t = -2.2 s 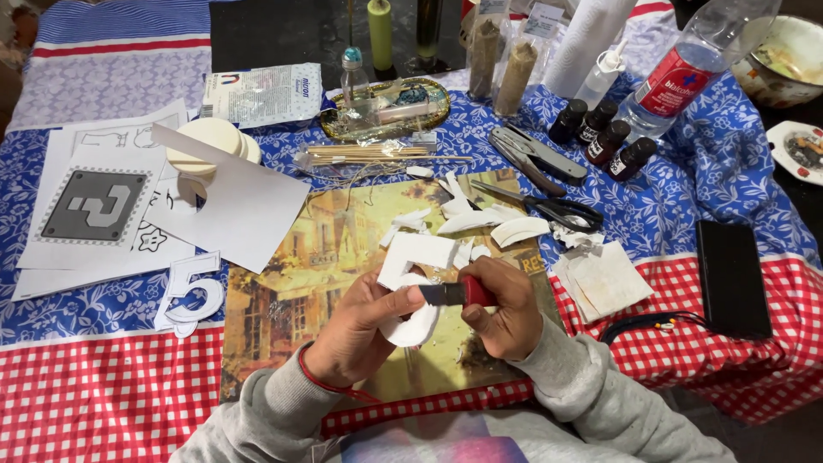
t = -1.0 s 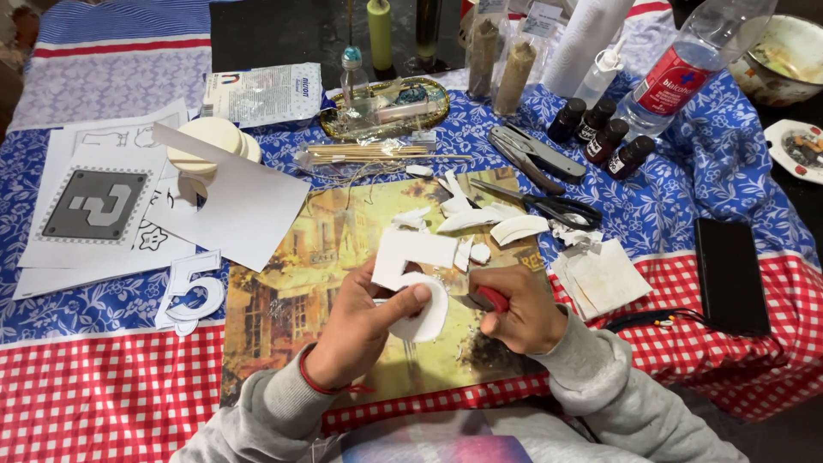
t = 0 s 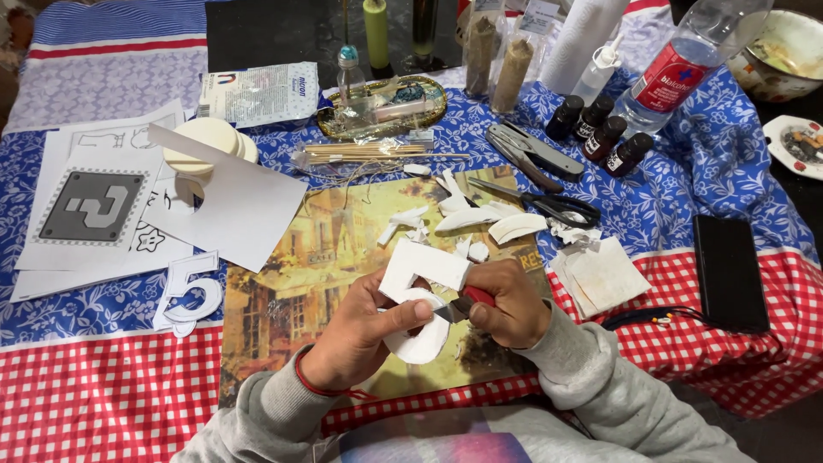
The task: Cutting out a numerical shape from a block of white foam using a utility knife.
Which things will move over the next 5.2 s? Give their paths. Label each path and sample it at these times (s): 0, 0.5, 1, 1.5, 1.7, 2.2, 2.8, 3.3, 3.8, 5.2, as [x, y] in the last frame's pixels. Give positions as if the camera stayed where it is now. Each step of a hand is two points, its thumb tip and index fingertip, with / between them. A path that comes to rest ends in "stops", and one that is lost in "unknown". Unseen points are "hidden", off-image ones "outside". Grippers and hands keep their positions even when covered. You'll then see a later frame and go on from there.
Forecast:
white foam number 5: [419, 293] [420, 299] [419, 300] [408, 293] [405, 283] [401, 266] [403, 263] [286, 268] [285, 276] [285, 276]
red utility knife: [478, 298] [479, 301] [479, 300] [502, 284] [511, 278] [494, 254] [467, 284] [492, 264] [468, 283] [501, 272]
left hand: [423, 306]/[436, 278] [422, 311]/[435, 284] [421, 314]/[430, 290] [417, 309]/[419, 284] [420, 298]/[412, 258] [418, 281]/[410, 249] [420, 276]/[411, 246] [303, 276]/[260, 243] [423, 257]/[416, 223] [416, 304]/[403, 306]
right hand: [475, 315]/[481, 306] [475, 316]/[474, 306] [472, 316]/[477, 306] [499, 293]/[495, 304] [470, 295]/[480, 279] [447, 263]/[444, 268] [442, 266]/[451, 260] [471, 275]/[493, 261] [450, 281]/[451, 292] [512, 233]/[484, 218]

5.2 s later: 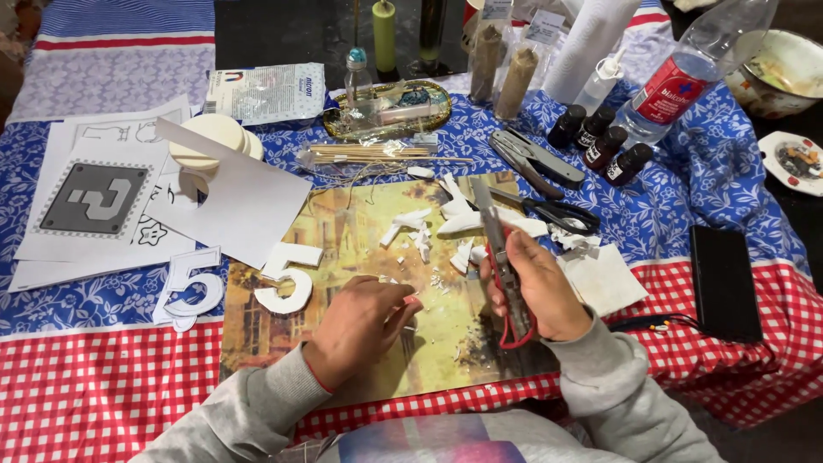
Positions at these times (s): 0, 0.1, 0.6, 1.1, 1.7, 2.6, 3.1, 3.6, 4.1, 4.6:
white foam number 5: [287, 274] [287, 274] [287, 274] [287, 274] [287, 274] [292, 274] [300, 286] [244, 295] [234, 302] [234, 302]
red utility knife: [504, 277] [502, 277] [488, 281] [479, 272] [486, 252] [626, 292] [660, 271] [688, 303] stops
stack of white paper napkins: [604, 278] [604, 278] [604, 278] [604, 278] [604, 278] [604, 278] [604, 278] [606, 287] [632, 256] [654, 228]
left hand: [418, 306]/[405, 309] [417, 303]/[407, 306] [417, 304]/[408, 297] [413, 304]/[406, 297] [414, 305]/[407, 300] [303, 316]/[297, 284] [325, 323]/[315, 295] [268, 313]/[250, 297] [347, 338]/[331, 316] [414, 395]/[417, 329]
right hand: [516, 239]/[488, 222] [512, 242]/[471, 238] [484, 264]/[455, 256] [475, 276]/[452, 239] [494, 253]/[461, 227] [644, 307]/[640, 284] [674, 276]/[670, 262] [614, 292]/[639, 280] [635, 269]/[650, 254] [582, 251]/[604, 213]

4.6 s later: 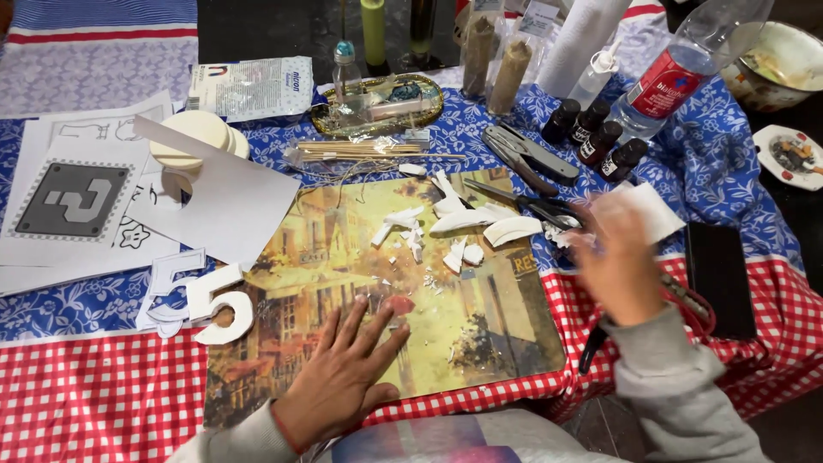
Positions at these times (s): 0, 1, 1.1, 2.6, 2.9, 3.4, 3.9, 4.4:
bunch of white foam scraps: [454, 216] [464, 226] [460, 229] [434, 261] [728, 153] [694, 159] [682, 157] [682, 157]
curved white foam offcut: [512, 230] [506, 201] [507, 201] [496, 359] stops
small white foam chunk: [411, 168] [411, 168] [411, 168] [411, 168] [411, 168] [411, 168] [400, 168] [397, 237]
left hand: [403, 386]/[404, 321] [430, 243]/[433, 216] [425, 247]/[426, 213] [371, 251]/[366, 233] [340, 251]/[332, 234] [340, 269]/[333, 249] [371, 287]/[370, 276] [367, 277]/[361, 264]
right hand: [568, 237]/[589, 199] [490, 218]/[507, 199] [493, 214]/[504, 192] [427, 279]/[420, 254] [706, 151]/[708, 120] [695, 127]/[721, 118] [401, 169]/[410, 154] [434, 244]/[399, 229]

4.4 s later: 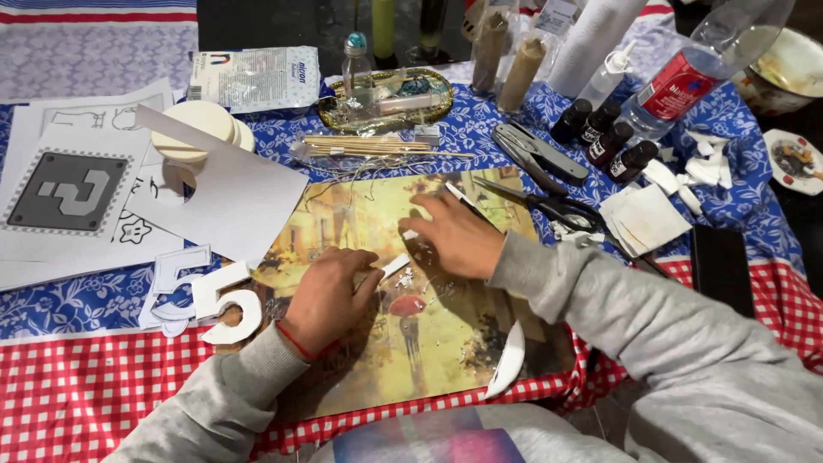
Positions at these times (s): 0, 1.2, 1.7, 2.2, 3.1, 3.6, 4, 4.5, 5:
curved white foam offcut: [508, 359] [453, 306] [412, 288] [566, 215] [786, 111] hidden hidden hidden hidden
small white foam chunk: [409, 234] [445, 232] [413, 227] hidden hidden hidden hidden hidden hidden
left hand: [380, 274]/[373, 260] [417, 295]/[380, 244] [382, 257]/[373, 220] [341, 233]/[368, 219] [395, 251]/[383, 287] [388, 230]/[387, 260] [407, 214]/[405, 235] [447, 263]/[436, 232] [357, 263]/[371, 237]
right hand: [444, 243]/[409, 226] [429, 323]/[457, 231] [419, 331]/[421, 218] [406, 298]/[412, 271] [802, 88]/[787, 107] [612, 199]/[601, 183] [429, 307]/[417, 265] [448, 314]/[463, 259] [483, 313]/[450, 293]

